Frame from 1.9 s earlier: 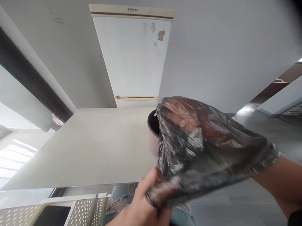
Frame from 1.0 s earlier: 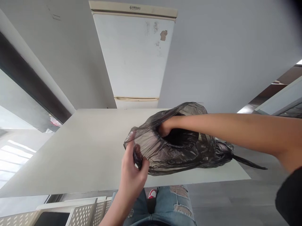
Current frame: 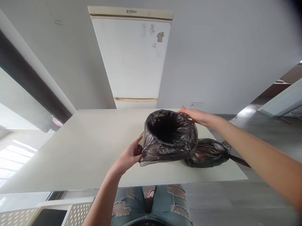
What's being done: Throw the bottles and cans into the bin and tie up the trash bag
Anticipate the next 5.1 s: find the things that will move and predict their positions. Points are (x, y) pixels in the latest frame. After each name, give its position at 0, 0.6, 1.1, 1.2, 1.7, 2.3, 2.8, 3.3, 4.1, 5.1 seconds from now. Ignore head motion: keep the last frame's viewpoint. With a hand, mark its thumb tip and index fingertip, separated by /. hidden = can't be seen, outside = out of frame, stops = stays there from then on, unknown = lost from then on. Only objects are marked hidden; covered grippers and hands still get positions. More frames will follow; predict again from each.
black plastic bin liner: (168, 136) (166, 137) (167, 135) (167, 135) (166, 135) (165, 137) (165, 136) (160, 135) (164, 135) (192, 109)
small pink trash bin: (167, 136) (167, 136) (167, 136) (167, 136) (165, 136) (165, 136) (165, 136) (165, 136) (164, 139) (189, 120)
left hand: (146, 156)/(144, 137) (142, 148)/(143, 142) (145, 147)/(147, 147) (143, 147)/(144, 145) (158, 155)/(145, 137) (138, 152)/(142, 149) (138, 157)/(143, 151) (134, 154)/(137, 150) (147, 153)/(143, 142) (137, 153)/(139, 152)
right hand: (179, 108)/(176, 116) (185, 131)/(182, 129) (177, 133)/(177, 133) (180, 130)/(180, 131) (185, 136)/(178, 136) (158, 139)/(159, 139) unknown

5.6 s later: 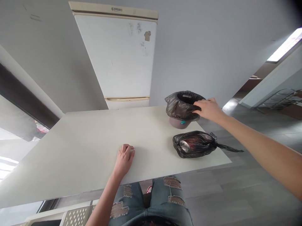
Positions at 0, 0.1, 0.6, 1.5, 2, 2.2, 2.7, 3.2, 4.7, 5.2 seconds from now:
left hand: (133, 151)/(134, 150) (133, 151)/(134, 150) (133, 151)/(134, 151) (138, 128)/(132, 133) (140, 133)/(132, 135) (143, 137)/(134, 137) (144, 132)/(135, 136) stops
right hand: (193, 110)/(193, 107) (193, 110)/(193, 106) (161, 150)/(165, 153) (138, 127)/(142, 132) (139, 127)/(146, 130) (139, 127)/(146, 131) (138, 127)/(146, 131) (138, 127)/(144, 132) (138, 128)/(146, 131) (141, 132)/(150, 139)

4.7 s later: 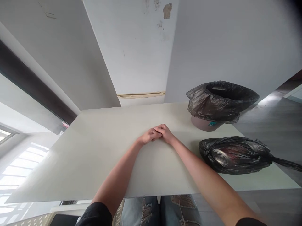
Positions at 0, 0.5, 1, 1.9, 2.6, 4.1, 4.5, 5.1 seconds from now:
black trash bag filled with cans and bottles: (235, 155) (235, 155) (235, 155) (164, 123) (152, 115) (155, 119) stops
right hand: (154, 128)/(163, 132) (161, 136)/(173, 146) (286, 178)/outside (170, 125)/(180, 120) (167, 124)/(165, 119) (170, 121)/(170, 126) (166, 124)/(165, 124) (172, 124)/(171, 127)

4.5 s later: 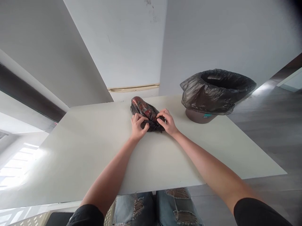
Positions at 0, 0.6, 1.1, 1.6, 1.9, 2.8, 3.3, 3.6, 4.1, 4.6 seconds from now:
black trash bag filled with cans and bottles: (147, 114) (147, 114) (147, 113) (146, 113) (147, 114) (147, 116) (147, 118) (146, 119) stops
left hand: (147, 122)/(148, 121) (132, 116)/(134, 120) (124, 117)/(125, 120) (123, 115)/(125, 116) (124, 118)/(124, 118) (126, 117)/(124, 119) (128, 119)/(124, 120) (126, 117)/(124, 120) stops
right hand: (158, 118)/(157, 119) (164, 118)/(164, 121) (168, 111)/(167, 117) (167, 115)/(168, 112) (169, 118)/(171, 109) (155, 123)/(152, 123) (146, 142)/(138, 145) (147, 138)/(141, 140) (157, 122)/(159, 129) (157, 120)/(158, 120)

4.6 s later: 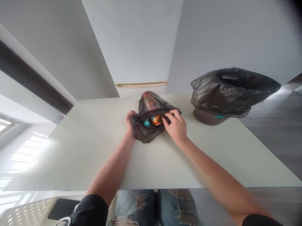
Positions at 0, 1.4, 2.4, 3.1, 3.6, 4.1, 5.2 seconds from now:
orange soda can: (157, 120) (156, 120) (106, 137) (112, 138) stops
right hand: (164, 117)/(165, 118) (161, 122)/(160, 126) (107, 129)/(108, 132) (116, 129)/(115, 131) (152, 134)/(153, 134) (154, 112)/(151, 113) (152, 107)/(153, 104)

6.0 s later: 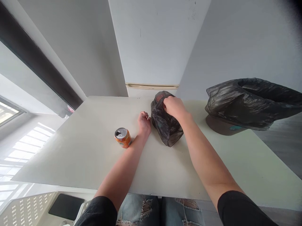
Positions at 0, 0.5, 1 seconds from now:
left hand: (146, 114)/(144, 116) (147, 115)/(144, 116) (149, 110)/(154, 108)
right hand: (166, 106)/(166, 107) (170, 103)/(169, 104) (176, 108)/(173, 110)

